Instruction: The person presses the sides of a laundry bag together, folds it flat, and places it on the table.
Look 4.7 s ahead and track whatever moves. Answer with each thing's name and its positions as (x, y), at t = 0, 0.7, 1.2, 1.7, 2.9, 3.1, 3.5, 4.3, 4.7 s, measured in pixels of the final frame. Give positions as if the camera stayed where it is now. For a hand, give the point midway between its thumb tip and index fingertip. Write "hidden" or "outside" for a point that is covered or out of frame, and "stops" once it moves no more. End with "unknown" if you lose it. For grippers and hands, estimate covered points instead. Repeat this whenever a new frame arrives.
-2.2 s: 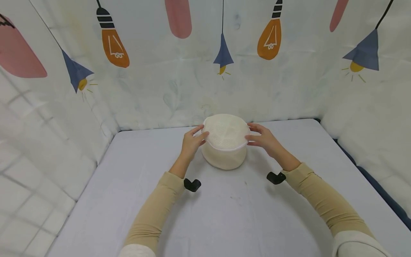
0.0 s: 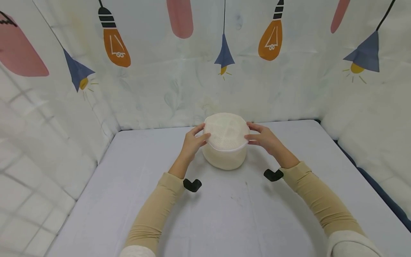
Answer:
left hand: (201, 129) (200, 130) (200, 132) (199, 133) (198, 136) (198, 136) (198, 139) (198, 141) (198, 142)
right hand: (241, 130) (239, 131) (238, 132) (237, 133) (234, 138) stops

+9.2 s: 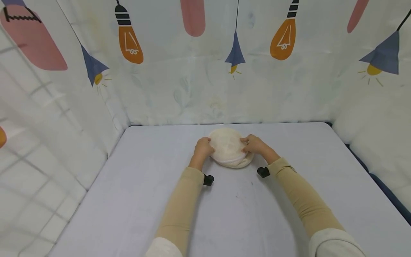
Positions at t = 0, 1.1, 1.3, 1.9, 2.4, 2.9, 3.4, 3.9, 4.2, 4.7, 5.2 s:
left hand: (205, 146) (205, 143) (206, 142) (213, 145) (218, 145) (219, 149) (218, 150) unknown
right hand: (236, 145) (236, 143) (236, 143) (231, 144) (227, 145) unknown

